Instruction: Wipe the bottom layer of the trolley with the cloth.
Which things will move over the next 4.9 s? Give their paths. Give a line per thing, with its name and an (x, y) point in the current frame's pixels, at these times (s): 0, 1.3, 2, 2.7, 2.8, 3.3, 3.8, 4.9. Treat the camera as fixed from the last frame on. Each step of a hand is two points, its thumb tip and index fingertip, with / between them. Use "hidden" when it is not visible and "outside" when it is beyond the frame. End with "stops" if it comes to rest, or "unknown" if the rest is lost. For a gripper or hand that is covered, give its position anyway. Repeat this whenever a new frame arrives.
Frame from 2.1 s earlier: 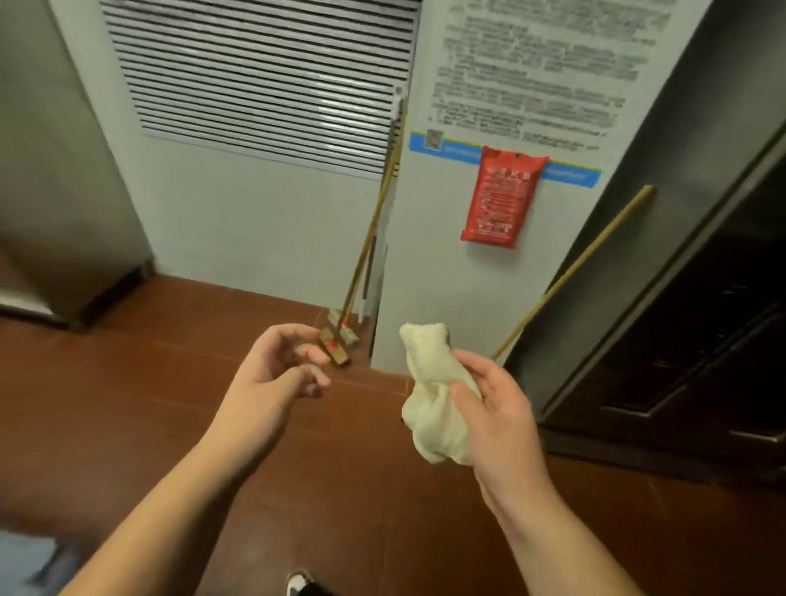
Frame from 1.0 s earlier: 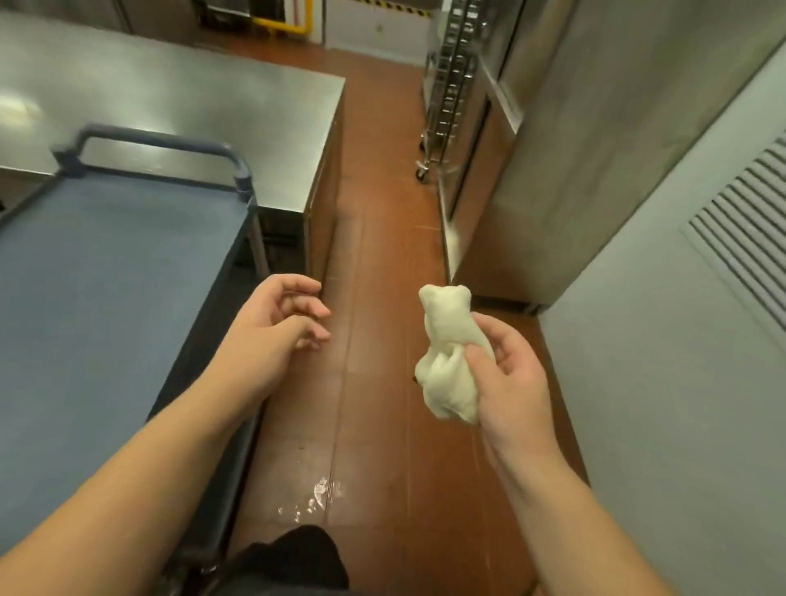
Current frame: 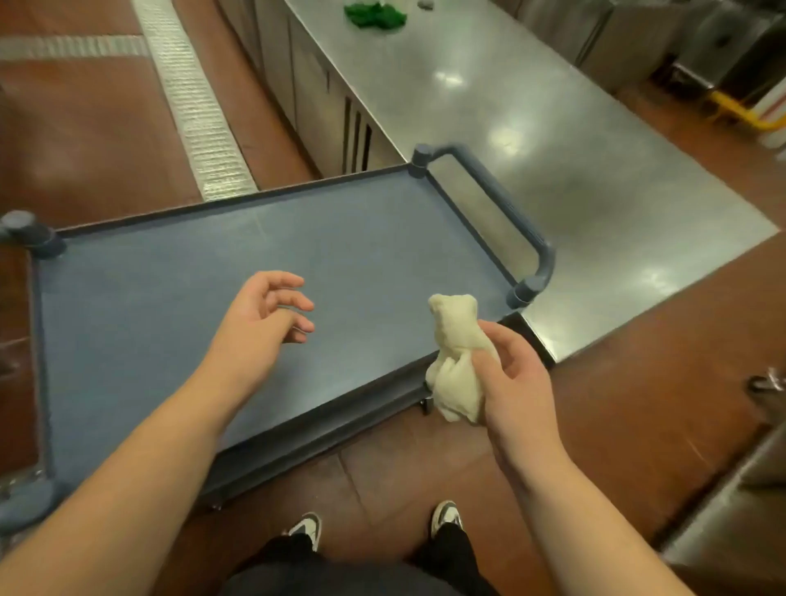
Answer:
pale cleaning cloth: (459, 359) (395, 485) (358, 455) (363, 458) (367, 452) (412, 394) (401, 387) (401, 385)
left hand: (285, 317)/(300, 286) (290, 529)/(289, 502) (307, 470)/(305, 454) (314, 481)/(314, 469) (319, 473)/(319, 462) (350, 443)/(352, 432) (352, 442)/(353, 429) (321, 456)/(321, 445)
right hand: (477, 352)/(471, 326) (403, 472)/(394, 457) (364, 447)/(355, 445) (368, 450)/(363, 447) (373, 444)/(367, 441) (416, 391)/(415, 382) (404, 396)/(399, 386) (405, 397)/(400, 382)

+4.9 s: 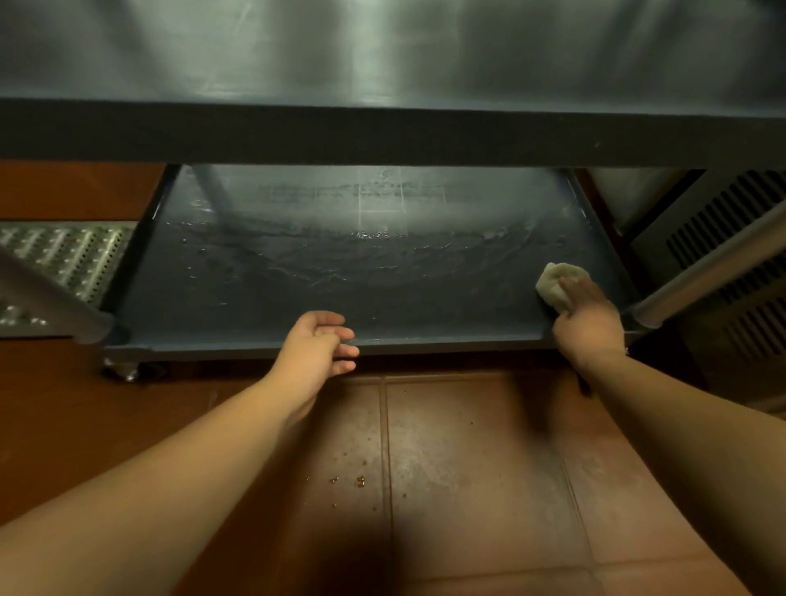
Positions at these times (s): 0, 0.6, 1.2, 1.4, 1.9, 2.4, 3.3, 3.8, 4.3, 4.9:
pale cleaning cloth: (560, 285) (431, 290) (266, 292) (205, 296) (112, 307) (294, 284) (469, 335) (456, 337) (433, 322) (419, 315)
left hand: (333, 341)/(342, 319) (288, 339)/(298, 319) (136, 357)/(148, 337) (91, 375)/(105, 356) (55, 379)/(70, 352) (258, 329)/(268, 311) (462, 325)/(448, 300) (455, 310)/(428, 300) (417, 297)/(412, 282) (383, 299)/(392, 283)
right hand: (564, 316)/(558, 280) (432, 319)/(429, 285) (266, 334)/(262, 286) (204, 341)/(199, 287) (133, 334)/(114, 298) (316, 294)/(302, 264) (470, 346)/(469, 318) (475, 325)/(461, 304) (465, 287)/(473, 284) (439, 313)/(422, 293)

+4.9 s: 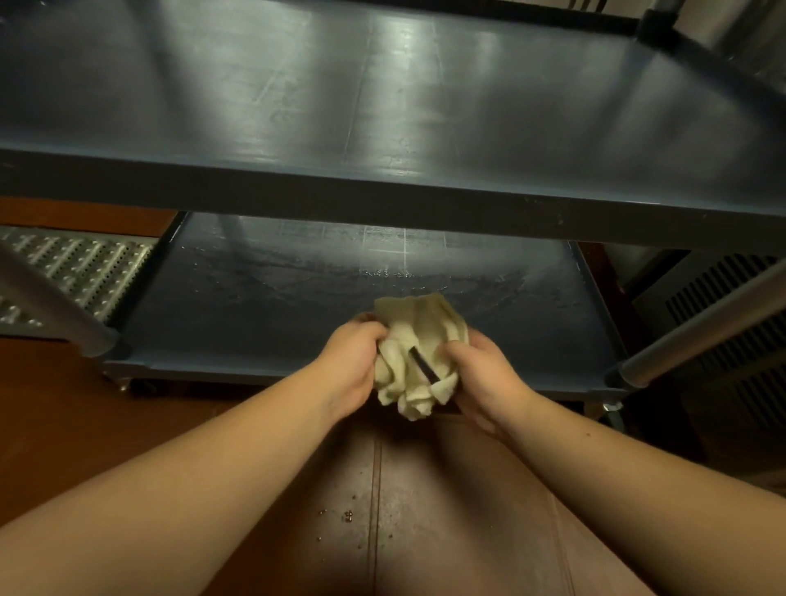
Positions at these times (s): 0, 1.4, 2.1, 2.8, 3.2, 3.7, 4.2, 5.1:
pale cleaning cloth: (419, 354) (388, 369) (406, 374) (580, 318) (547, 331) (457, 319) (254, 309) (331, 308)
left hand: (385, 335)/(396, 321) (374, 326)/(385, 328) (377, 319)/(380, 320) (418, 332)/(421, 315) (367, 345)/(375, 327) (269, 350)/(281, 329) (145, 358)/(154, 341) (266, 333)/(275, 320)
right hand: (438, 354)/(423, 333) (384, 325)/(383, 331) (411, 357)/(404, 352) (575, 312)/(588, 307) (544, 349)/(560, 314) (449, 334)/(469, 313) (242, 327)/(268, 301) (344, 329)/(338, 299)

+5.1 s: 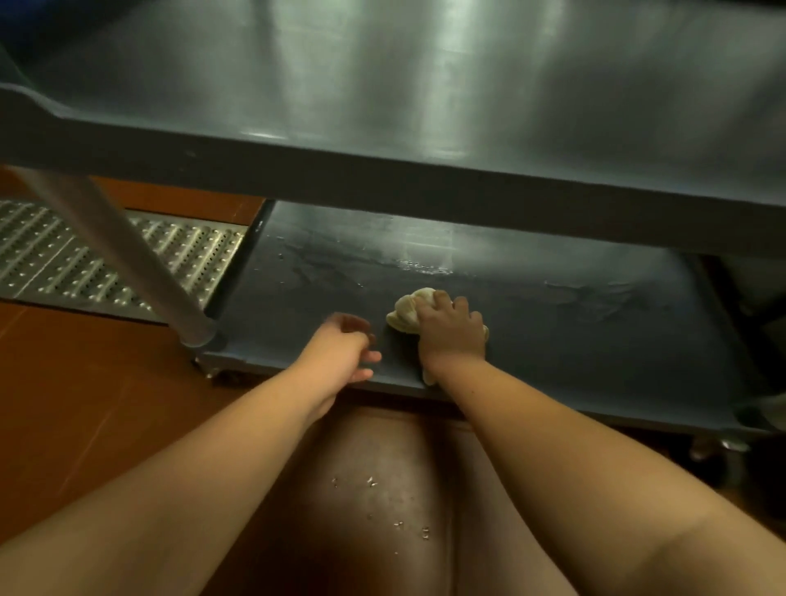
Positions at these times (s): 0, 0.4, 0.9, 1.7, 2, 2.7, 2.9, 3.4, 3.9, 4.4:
pale cleaning cloth: (415, 312) (595, 326) (680, 338) (348, 287) (241, 296) (501, 294) (593, 306) (683, 319) (455, 288) (294, 282)
left hand: (360, 338)/(369, 324) (514, 337)/(519, 326) (525, 339)/(532, 327) (262, 342)/(272, 325) (220, 353)/(230, 340) (434, 318)/(444, 306) (501, 314)/(507, 301) (493, 315)/(502, 303) (314, 320)/(320, 306) (211, 343)/(226, 322)
right hand: (429, 335)/(422, 302) (613, 344)/(601, 316) (695, 364)/(693, 329) (349, 310)/(352, 284) (247, 310)/(235, 283) (519, 346)/(504, 286) (608, 330)/(598, 296) (682, 345)/(687, 327) (457, 307)/(464, 287) (285, 312)/(298, 280)

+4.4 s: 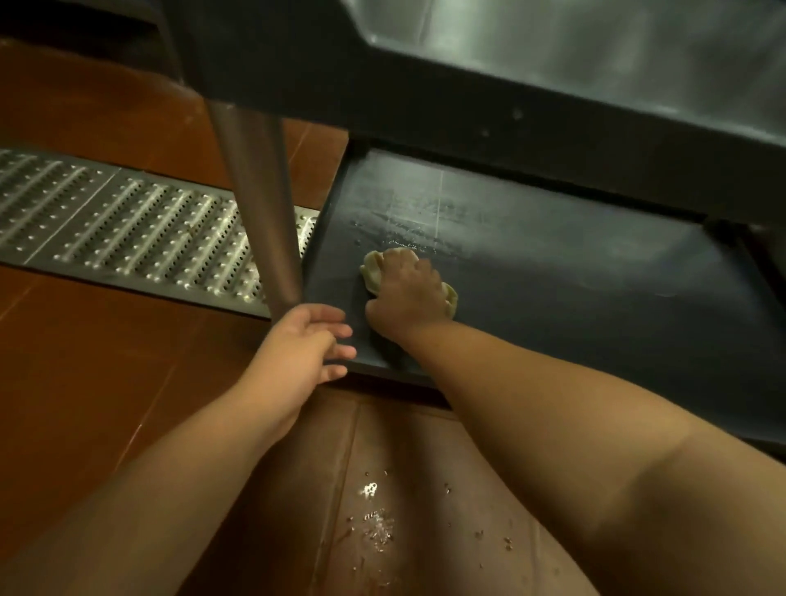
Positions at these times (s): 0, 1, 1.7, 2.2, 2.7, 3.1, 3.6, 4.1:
pale cleaning cloth: (387, 270) (545, 294) (777, 347) (668, 295) (466, 252) (574, 255) (754, 305) (669, 272)
left hand: (329, 334)/(343, 312) (502, 312)/(521, 294) (585, 326)/(603, 314) (521, 301)/(535, 289) (437, 305)/(451, 288) (533, 296)/(548, 283) (588, 310)/(592, 297) (504, 295)/(518, 281)
right hand: (377, 303)/(388, 268) (561, 317)/(541, 287) (774, 383)/(780, 350) (649, 318)/(659, 293) (466, 285)/(456, 244) (580, 299)/(574, 249) (744, 352)/(764, 300) (653, 294)/(665, 276)

